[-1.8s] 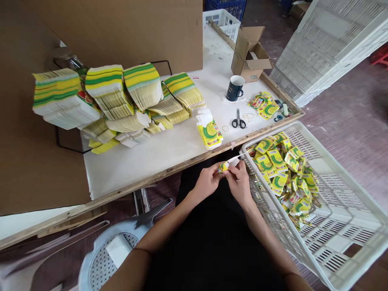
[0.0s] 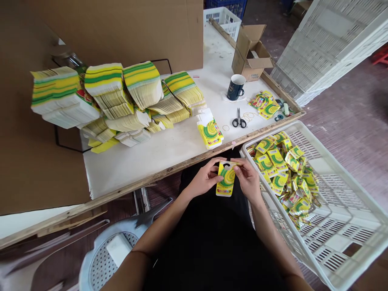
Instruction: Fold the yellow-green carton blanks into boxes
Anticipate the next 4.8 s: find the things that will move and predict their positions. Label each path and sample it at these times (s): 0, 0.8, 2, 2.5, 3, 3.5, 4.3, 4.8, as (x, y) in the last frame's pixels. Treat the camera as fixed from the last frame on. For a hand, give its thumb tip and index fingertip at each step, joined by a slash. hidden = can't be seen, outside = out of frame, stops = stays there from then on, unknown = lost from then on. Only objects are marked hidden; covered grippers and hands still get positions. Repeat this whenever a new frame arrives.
yellow-green carton: hidden (211, 131) (211, 129) (233, 154) (225, 162) (224, 163) (232, 176) (229, 176)
left hand: (227, 177)/(225, 160) (230, 177)/(229, 161) (213, 145)/(216, 144) (226, 171)/(229, 169) (220, 165)/(231, 160) (224, 162)/(225, 165) (231, 178)/(226, 167) (230, 174)/(231, 163)
right hand: (235, 166)/(231, 161) (230, 168)/(230, 162) (234, 162)/(231, 161) (244, 160)/(234, 159) (229, 168)/(232, 164) (226, 169)/(229, 171) (237, 165)/(234, 167) (239, 166)/(233, 164)

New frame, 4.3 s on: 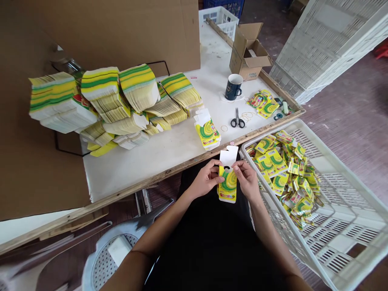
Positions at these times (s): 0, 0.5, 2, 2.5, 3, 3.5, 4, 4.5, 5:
yellow-green carton: (207, 131) (207, 131) (209, 133) (225, 159) (220, 165) (227, 165) (228, 179) (224, 176) (224, 178)
left hand: (228, 179)/(223, 168) (227, 175)/(228, 164) (209, 149)/(215, 145) (217, 168)/(217, 145) (222, 167)/(227, 164) (225, 170)/(219, 154) (229, 181)/(225, 163) (225, 173)/(226, 162) (224, 175)/(227, 162)
right hand: (234, 166)/(232, 168) (236, 168)/(230, 165) (242, 158)/(233, 159) (232, 165)/(233, 160) (228, 172)/(228, 167) (228, 171)/(237, 155) (236, 167)/(233, 169) (230, 172)/(229, 160) (225, 172)/(229, 164)

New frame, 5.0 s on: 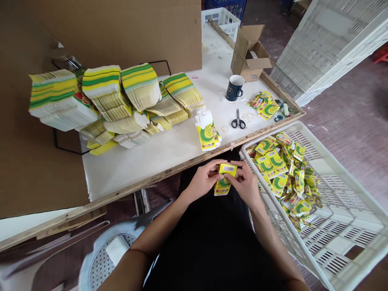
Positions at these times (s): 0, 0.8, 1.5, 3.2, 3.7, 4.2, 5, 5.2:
yellow-green carton: (225, 179) (228, 180) (302, 187) stops
yellow-green carton: (208, 133) (208, 133) (211, 133) (225, 163) (226, 167) (227, 176) (222, 177) (224, 177)
left hand: (225, 176)/(228, 162) (230, 177)/(230, 163) (210, 151)/(216, 146) (223, 166)/(218, 159) (224, 174)/(223, 154) (226, 181)/(224, 158) (223, 178)/(226, 160) (225, 177)/(225, 160)
right hand: (226, 173)/(230, 165) (234, 169)/(232, 163) (238, 163)/(233, 162) (227, 170)/(229, 173) (230, 172)/(236, 155) (234, 167)/(232, 164) (225, 171)/(230, 162) (225, 171)/(230, 159)

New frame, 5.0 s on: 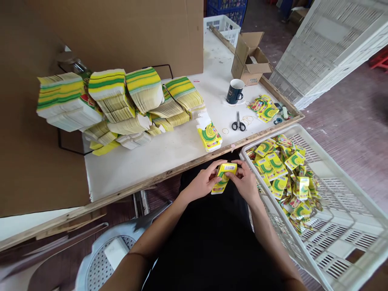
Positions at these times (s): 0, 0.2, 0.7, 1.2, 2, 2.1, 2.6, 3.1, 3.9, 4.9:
yellow-green carton: (223, 178) (225, 178) (229, 178) (297, 168) stops
yellow-green carton: (209, 133) (209, 133) (209, 133) (209, 132) (234, 149) (235, 153) (223, 167) (220, 161) (226, 166) (226, 176)
left hand: (224, 179)/(227, 161) (226, 178)/(226, 161) (229, 177)/(230, 159) (218, 151)/(219, 142) (222, 174)/(232, 169) (219, 169)/(223, 157) (217, 169)/(230, 162) (221, 167)/(224, 165) (226, 174)/(221, 151) (227, 177)/(227, 163)
right hand: (226, 172)/(230, 163) (226, 172)/(231, 161) (238, 167)/(239, 161) (248, 164)/(247, 162) (235, 163)/(233, 163) (234, 164)/(233, 163) (225, 169)/(222, 174) (225, 171)/(223, 171) (230, 169)/(234, 157) (244, 164)/(239, 161)

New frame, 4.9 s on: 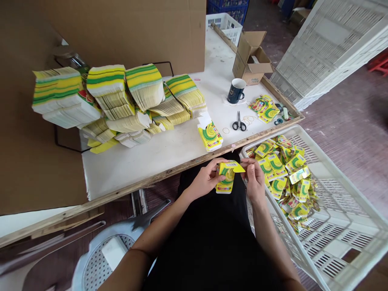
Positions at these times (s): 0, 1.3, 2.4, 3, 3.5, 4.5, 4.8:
yellow-green carton: (210, 133) (209, 132) (225, 154) (223, 166) (225, 167) (228, 177) (227, 181)
left hand: (228, 177)/(228, 163) (216, 150)/(216, 139) (221, 178)/(232, 172) (220, 170)/(231, 161) (224, 165)/(225, 165) (230, 180)/(227, 155) (228, 177)/(227, 163)
right hand: (245, 165)/(240, 161) (234, 168)/(229, 165) (242, 161)/(233, 163) (229, 170)/(228, 170) (229, 173)/(226, 182) (237, 169)/(236, 164) (243, 170)/(234, 166)

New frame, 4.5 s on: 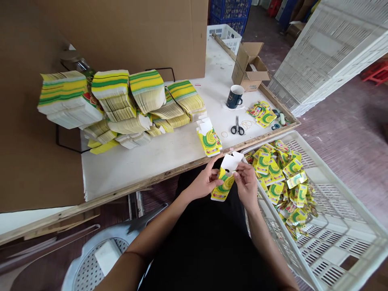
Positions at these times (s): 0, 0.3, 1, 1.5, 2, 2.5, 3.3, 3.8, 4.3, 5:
yellow-green carton: (226, 179) (224, 183) (223, 182) (226, 182) (276, 177) stops
yellow-green carton: (209, 138) (209, 138) (209, 138) (209, 138) (209, 137) (216, 143) (221, 169) (223, 166) (228, 167) (229, 182)
left hand: (227, 182)/(225, 158) (226, 179)/(225, 165) (226, 178)/(225, 165) (231, 179)/(229, 166) (215, 155)/(218, 147) (210, 161)/(218, 154) (220, 177)/(232, 163) (225, 172)/(230, 169) (225, 172)/(217, 157) (229, 183)/(229, 170)
right hand: (234, 171)/(234, 167) (240, 173)/(231, 168) (226, 176)/(229, 167) (232, 174)/(231, 165) (253, 170)/(248, 165) (239, 168)/(227, 167) (228, 174)/(227, 172) (226, 178)/(226, 177) (229, 174)/(234, 166) (238, 174)/(233, 175)

